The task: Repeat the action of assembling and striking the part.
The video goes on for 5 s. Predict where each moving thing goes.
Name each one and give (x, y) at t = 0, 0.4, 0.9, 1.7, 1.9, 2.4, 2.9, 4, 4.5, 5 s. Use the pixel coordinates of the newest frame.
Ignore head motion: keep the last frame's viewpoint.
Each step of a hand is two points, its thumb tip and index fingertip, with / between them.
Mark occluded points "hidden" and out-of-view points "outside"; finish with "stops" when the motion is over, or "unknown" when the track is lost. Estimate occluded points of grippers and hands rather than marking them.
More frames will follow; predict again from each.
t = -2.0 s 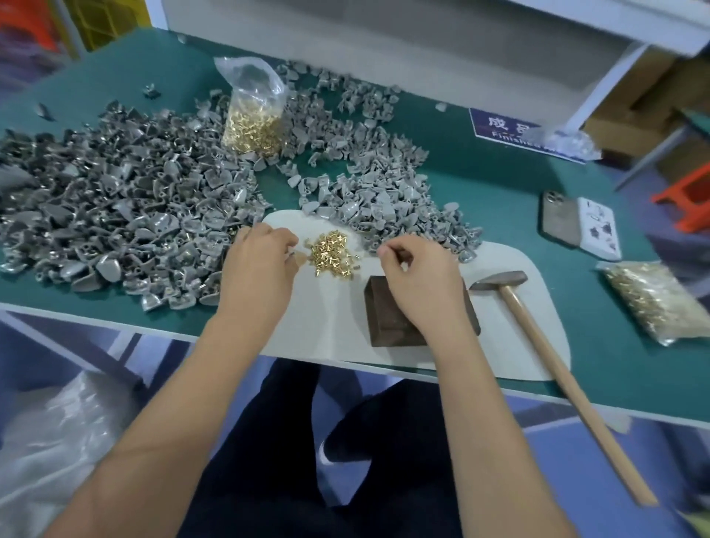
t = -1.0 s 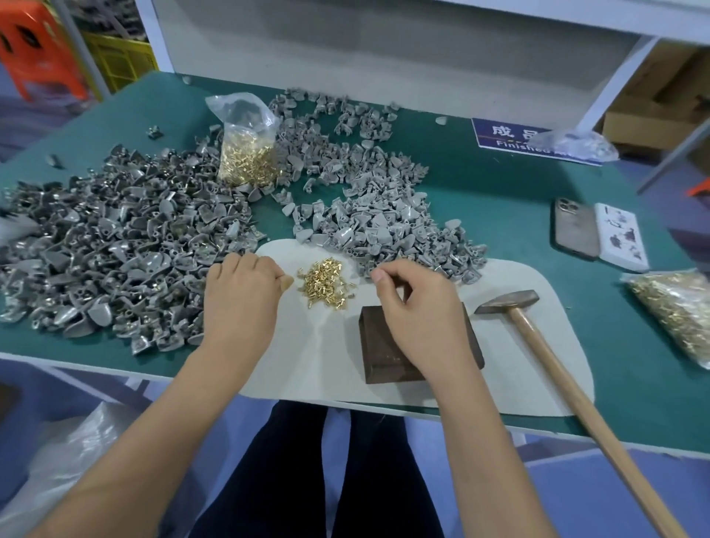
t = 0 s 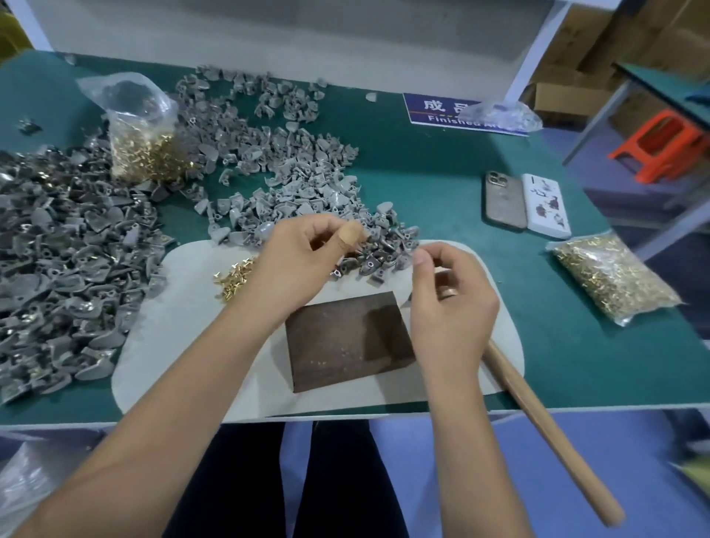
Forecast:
wooden-handled hammer: (516, 386) (516, 386) (516, 386) (516, 386) (516, 386) (516, 386) (516, 386) (473, 333) (390, 342) (379, 306)
small grey plastic part: hidden (379, 266) (396, 263) (342, 323) (338, 322) (336, 318) (332, 318) (341, 325) stops
left hand: (360, 223)/(364, 238) (388, 280)/(396, 258) (403, 272)/(405, 262) (328, 320)/(339, 310) (328, 321)/(336, 309) (330, 320)/(335, 307) (327, 317)/(327, 314) (335, 321)/(334, 314) (330, 321)/(329, 316) (331, 320)/(327, 318)
right hand: (425, 256)/(417, 255) (411, 291)/(406, 290) (411, 295)/(406, 294) (395, 298)/(393, 301) (350, 320)/(346, 323) (345, 317)/(339, 321) (341, 314)/(339, 322) (459, 315)/(478, 315) (401, 311)/(401, 348) (410, 279)/(416, 309)

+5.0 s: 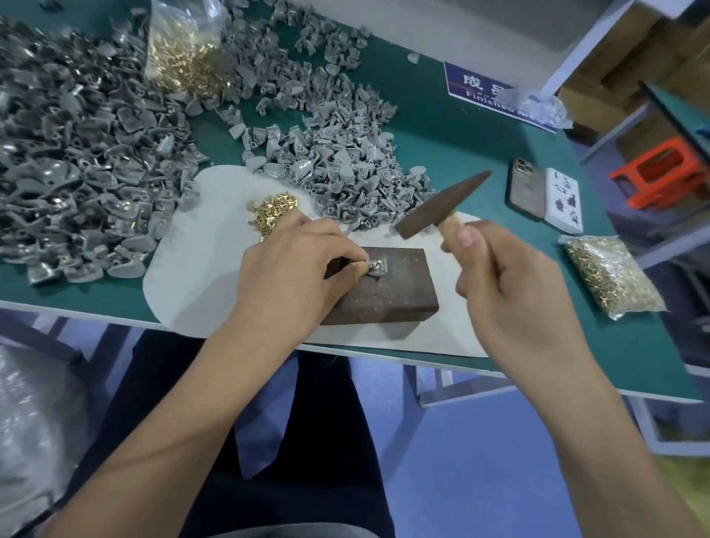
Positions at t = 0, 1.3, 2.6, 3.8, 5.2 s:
wooden-handled hammer: (457, 238) (489, 279) (498, 326) stops
left hand: (370, 261)/(364, 260) (367, 262)/(364, 259) (55, 208)/(44, 185) (272, 234)/(254, 235) (337, 214)/(337, 192)
right hand: (471, 227)/(459, 262) (482, 262)/(474, 263) (133, 189)/(124, 190) (332, 200)/(326, 205) (391, 185)/(393, 179)

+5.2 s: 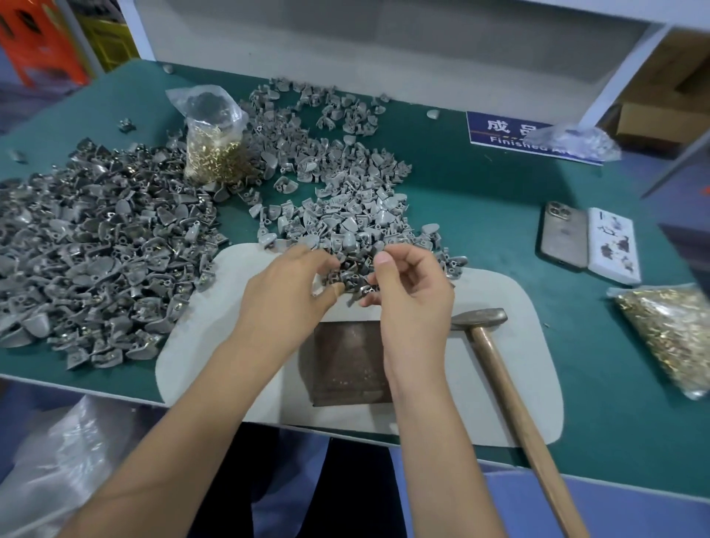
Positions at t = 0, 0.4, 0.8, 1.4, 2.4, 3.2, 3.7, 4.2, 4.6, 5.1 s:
wooden-handled hammer: (516, 410) (516, 410) (516, 410) (516, 410) (516, 410) (516, 410) (516, 410) (516, 410) (516, 410) (488, 364)
small grey plastic part: hidden hidden (336, 290) (345, 302) (347, 355) (346, 353) (345, 354) (343, 352) (344, 355) (348, 355)
left hand: (337, 284)/(337, 263) (337, 291)/(333, 270) (336, 300)/(331, 287) (338, 298)/(342, 297) (345, 352)/(342, 345) (343, 354)/(340, 346) (343, 356)/(336, 348) (344, 357)/(337, 350) (343, 356)/(342, 347) (340, 353)/(338, 354)
right hand: (382, 258)/(382, 253) (375, 260)/(377, 253) (370, 262)/(372, 257) (381, 254)/(380, 248) (362, 353)/(351, 353) (353, 344)/(348, 346) (351, 351)/(350, 352) (358, 351)/(349, 361) (354, 351)/(347, 362) (469, 351)/(487, 344)

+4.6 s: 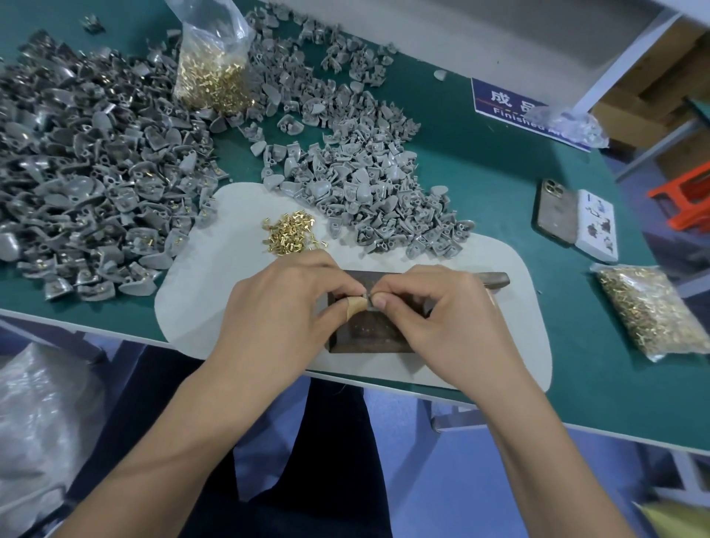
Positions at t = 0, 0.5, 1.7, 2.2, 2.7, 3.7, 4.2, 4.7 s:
wooden-handled hammer: (491, 291) (498, 324) (422, 318) (463, 292) (463, 301) (502, 345) stops
small grey plastic part: (369, 302) (374, 302) (371, 303) (374, 302) (375, 303) (322, 272) (121, 229) hidden
left hand: (369, 303)/(367, 294) (366, 300)/(362, 301) (365, 299)/(361, 298) (363, 297)/(360, 297) (365, 297)/(358, 296) (309, 281)/(310, 269) (104, 238)/(110, 225) (104, 224)/(116, 212)
right hand: (378, 299)/(373, 309) (478, 309)/(493, 303) (440, 315)/(413, 319) (473, 301)/(437, 302) (479, 303)/(447, 309) (336, 278)/(333, 256) (139, 229)/(128, 226) (135, 211)/(129, 187)

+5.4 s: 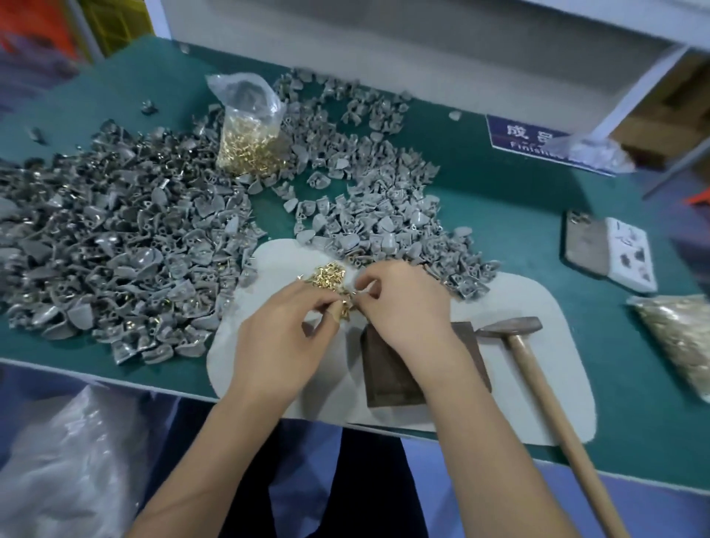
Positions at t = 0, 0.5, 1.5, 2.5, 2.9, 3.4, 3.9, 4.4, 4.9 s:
wooden-handled hammer: (551, 408) (551, 408) (551, 408) (551, 408) (551, 408) (551, 408) (551, 408) (582, 334) (514, 348)
left hand: (334, 307)/(342, 301) (364, 272)/(359, 263) (413, 371)/(413, 363) (401, 365)/(411, 364) (413, 368)/(412, 363) (409, 370)/(408, 362) (409, 368)/(409, 360) (414, 359)/(409, 354) (413, 357)/(411, 355)
right hand: (361, 291)/(355, 286) (426, 279)/(420, 268) (426, 363)/(422, 365) (426, 363)/(425, 367) (428, 363)/(414, 366) (426, 364)/(414, 367) (441, 352)/(428, 348) (586, 332)/(566, 355) (515, 350)/(502, 334)

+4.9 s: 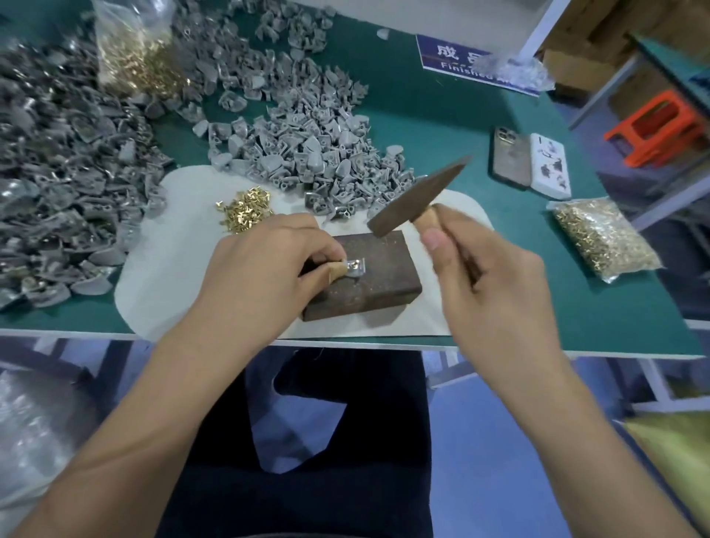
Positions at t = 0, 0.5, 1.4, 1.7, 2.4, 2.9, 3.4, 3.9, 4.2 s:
wooden-handled hammer: (429, 225) (428, 227) (489, 304) stops
small grey plastic part: (355, 267) (353, 266) (324, 276) (186, 264) hidden hidden hidden hidden hidden
left hand: (343, 265)/(340, 262) (341, 263)/(336, 258) (317, 281)/(314, 272) (178, 272)/(179, 264) (9, 241)/(16, 230) (197, 231)/(202, 236) (277, 239)/(271, 228) (281, 212)/(284, 218) (328, 183)/(334, 207)
right hand: (433, 232)/(423, 223) (435, 234)/(424, 230) (338, 265)/(332, 254) (195, 256)/(192, 259) (47, 192)/(48, 200) (275, 172)/(269, 176) (343, 202)/(330, 193) (336, 202)/(325, 190) (334, 200)/(331, 184)

